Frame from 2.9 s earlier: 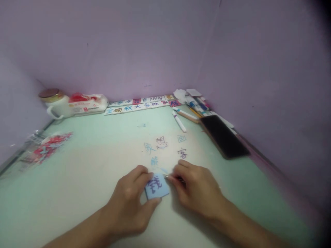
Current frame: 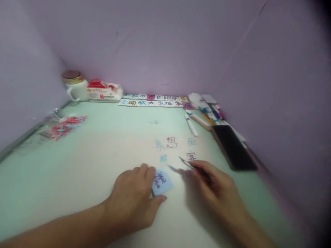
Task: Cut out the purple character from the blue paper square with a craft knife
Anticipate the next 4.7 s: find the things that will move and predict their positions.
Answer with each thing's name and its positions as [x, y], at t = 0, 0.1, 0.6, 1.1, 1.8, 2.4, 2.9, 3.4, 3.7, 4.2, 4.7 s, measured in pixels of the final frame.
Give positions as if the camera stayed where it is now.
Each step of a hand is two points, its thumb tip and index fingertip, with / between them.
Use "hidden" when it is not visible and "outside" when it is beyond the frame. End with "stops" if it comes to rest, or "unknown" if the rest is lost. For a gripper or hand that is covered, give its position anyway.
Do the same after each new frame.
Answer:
blue paper square with purple character: [160, 182] [161, 182] [161, 184] [164, 184] [167, 189] stops
craft knife with white handle: [194, 169] [196, 167] [185, 174] [187, 174] [184, 185] [179, 182] [177, 182] [180, 179] [184, 176] [184, 179] [178, 181]
left hand: [157, 194]/[153, 181] [157, 193]/[153, 179] [157, 195]/[151, 183] [163, 198]/[153, 184] [165, 202]/[156, 191] [165, 202]/[157, 194] [163, 203]/[158, 196] [164, 201]/[156, 194] stops
right hand: [195, 172]/[190, 165] [196, 169]/[192, 163] [188, 179]/[181, 170] [189, 177]/[182, 170] [193, 186]/[180, 183] [192, 188]/[178, 183] [191, 184]/[176, 181] [194, 183]/[179, 179] [190, 179]/[181, 176] [187, 180]/[181, 177] [188, 187]/[180, 187]

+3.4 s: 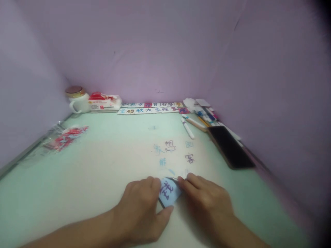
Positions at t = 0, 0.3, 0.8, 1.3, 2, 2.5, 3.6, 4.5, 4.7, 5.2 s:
right hand: [192, 183]/[178, 180] [189, 180]/[180, 178] [187, 181]/[180, 179] [188, 188]/[181, 189] [188, 191]/[179, 192] [183, 184]/[178, 188] [188, 185]/[182, 188] [186, 184]/[184, 192] [186, 181]/[184, 191] [189, 178]/[184, 182]

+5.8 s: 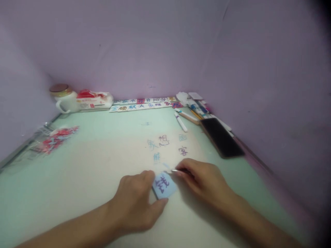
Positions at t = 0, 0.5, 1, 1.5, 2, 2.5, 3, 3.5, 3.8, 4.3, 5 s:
blue paper square with purple character: [163, 185] [165, 184] [165, 184] [165, 185] [165, 185] [164, 184] [164, 185] [156, 171] [159, 178] [161, 182] [162, 181]
craft knife with white handle: [180, 173] [181, 173] [180, 173] [180, 174] [179, 172] [179, 173] [179, 176] [184, 163] [184, 162] [178, 172] [177, 172]
left hand: [160, 196]/[151, 190] [160, 195]/[155, 185] [160, 196]/[155, 185] [160, 195]/[154, 187] [161, 193]/[154, 187] [160, 194]/[153, 188] [161, 193]/[153, 188] [154, 179]/[151, 178] [155, 174]/[151, 192] [157, 192]/[151, 180] [159, 191]/[154, 181]
right hand: [181, 171]/[177, 174] [178, 173]/[176, 176] [178, 172]/[177, 176] [178, 172]/[180, 178] [177, 171]/[178, 176] [177, 173]/[180, 179] [177, 173]/[180, 178] [181, 160]/[181, 166] [182, 159]/[182, 164] [177, 170]/[175, 174] [174, 170]/[173, 174]

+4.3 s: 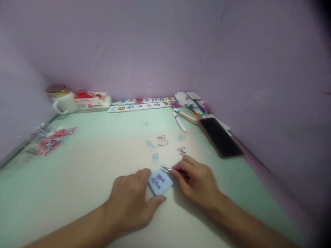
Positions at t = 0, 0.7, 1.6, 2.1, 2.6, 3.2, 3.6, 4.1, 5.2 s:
craft knife with white handle: [176, 172] [176, 172] [177, 174] [175, 173] [177, 175] [180, 178] [178, 176] [181, 179] [193, 166]
left hand: [156, 193]/[149, 181] [158, 191]/[152, 181] [159, 191]/[150, 183] [158, 192]/[150, 188] [159, 193]/[150, 185] [159, 192]/[151, 184] [159, 192]/[151, 187] [159, 191]/[151, 185] [156, 191]/[153, 175]
right hand: [175, 170]/[173, 174] [173, 170]/[172, 174] [175, 174]/[178, 179] [173, 172]/[176, 178] [175, 174]/[178, 180] [177, 177]/[181, 183] [176, 175]/[177, 181] [178, 178]/[180, 185] [189, 164]/[183, 164]

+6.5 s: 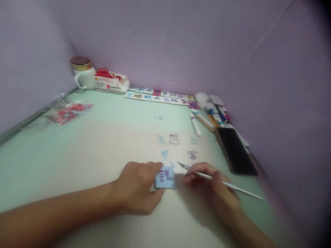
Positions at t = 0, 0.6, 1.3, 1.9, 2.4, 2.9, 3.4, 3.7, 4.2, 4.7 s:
craft knife with white handle: [217, 180] [210, 167] [203, 170] [200, 169] [202, 170] [202, 170] [203, 171] [204, 171] stops
left hand: [160, 187]/[163, 171] [165, 188]/[161, 173] stops
right hand: [215, 172]/[189, 176] [191, 162]/[188, 168] [183, 167]/[180, 174] [178, 167]/[178, 174] [180, 168]/[181, 177] [181, 167]/[183, 179] [183, 167]/[185, 180] [184, 167]/[186, 180] [185, 167]/[190, 182] [187, 167]/[194, 183]

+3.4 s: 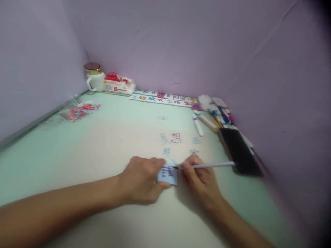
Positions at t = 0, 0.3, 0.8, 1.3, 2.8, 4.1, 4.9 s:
craft knife with white handle: [203, 166] [204, 166] [205, 166] [206, 165] [202, 170] [190, 173] [188, 171]
left hand: [167, 183]/[163, 168] [166, 183]/[163, 168] [167, 183]/[163, 168] [166, 183]/[164, 168] [168, 188]/[161, 173] stops
right hand: [184, 162]/[186, 175] [185, 162]/[187, 175] [186, 162]/[191, 177] [188, 162]/[195, 178] [198, 168]/[199, 169] [183, 169]/[182, 175] [185, 170]/[183, 174]

